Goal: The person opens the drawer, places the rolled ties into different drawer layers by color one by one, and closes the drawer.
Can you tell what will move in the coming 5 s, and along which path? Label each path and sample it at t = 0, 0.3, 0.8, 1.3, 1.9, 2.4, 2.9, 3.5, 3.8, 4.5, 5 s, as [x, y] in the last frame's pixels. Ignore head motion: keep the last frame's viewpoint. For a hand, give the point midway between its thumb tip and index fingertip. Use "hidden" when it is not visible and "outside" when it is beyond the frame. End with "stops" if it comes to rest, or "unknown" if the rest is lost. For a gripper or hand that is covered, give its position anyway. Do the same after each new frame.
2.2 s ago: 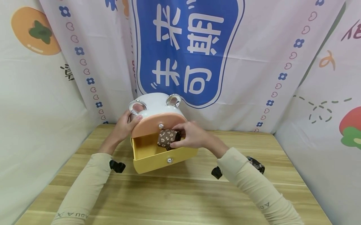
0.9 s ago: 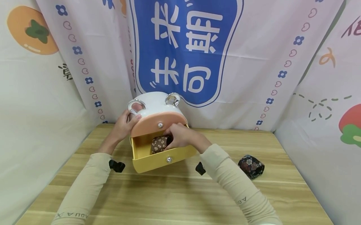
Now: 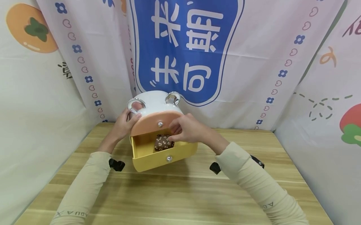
yellow drawer: [164, 153] [164, 153] [164, 153] [164, 153] [165, 152] [164, 151] [163, 146] [161, 142] [161, 140] [159, 137] [160, 137]
right hand: [164, 137] [167, 141] [170, 153] [167, 164] [160, 165] [159, 163] [158, 158] [156, 151] [156, 148] [155, 144] [155, 143]

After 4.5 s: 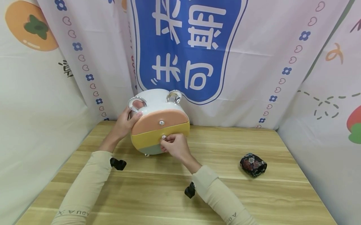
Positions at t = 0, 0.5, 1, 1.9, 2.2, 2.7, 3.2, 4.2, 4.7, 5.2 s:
gray-green drawer: [160, 148] [160, 148] [160, 148] [162, 148] [162, 148] [162, 147] [162, 148] [164, 154] [166, 156] [166, 158]
right hand: [156, 143] [156, 142] [160, 148] [160, 153] [160, 153] [161, 153] [162, 154] [166, 163] [167, 168] [168, 172]

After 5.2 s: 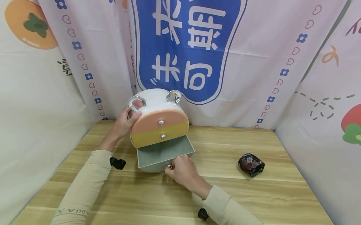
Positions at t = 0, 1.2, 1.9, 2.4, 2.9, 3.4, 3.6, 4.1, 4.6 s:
rolled dark floral tie: [251, 164] [251, 164] [251, 164] [250, 166] [251, 166] [248, 163] [245, 158] [234, 145] [217, 137]
right hand: [167, 171] [215, 148] [242, 155] [245, 162] [246, 163] [243, 160] [240, 155] [228, 143] [212, 136]

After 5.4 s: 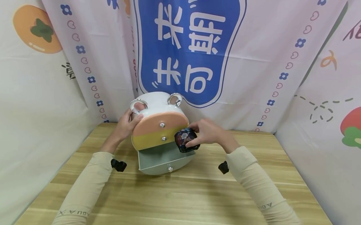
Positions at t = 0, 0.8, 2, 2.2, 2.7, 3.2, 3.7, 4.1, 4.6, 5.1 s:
rolled dark floral tie: [186, 140] [178, 147] [166, 153] stops
right hand: [182, 139] [173, 147] [165, 157] [164, 157] [165, 155] [169, 151] [173, 160] [171, 168] [167, 176] [162, 174]

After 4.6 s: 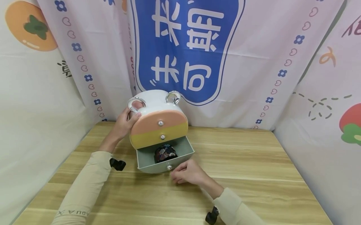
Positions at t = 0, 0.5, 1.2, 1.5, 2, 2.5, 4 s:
gray-green drawer: [165, 159] [165, 160] [165, 159] [164, 157] [163, 154] [162, 152] [161, 148]
right hand: [166, 175] [160, 173] [159, 170] [159, 167] [158, 163] [156, 160] [155, 153]

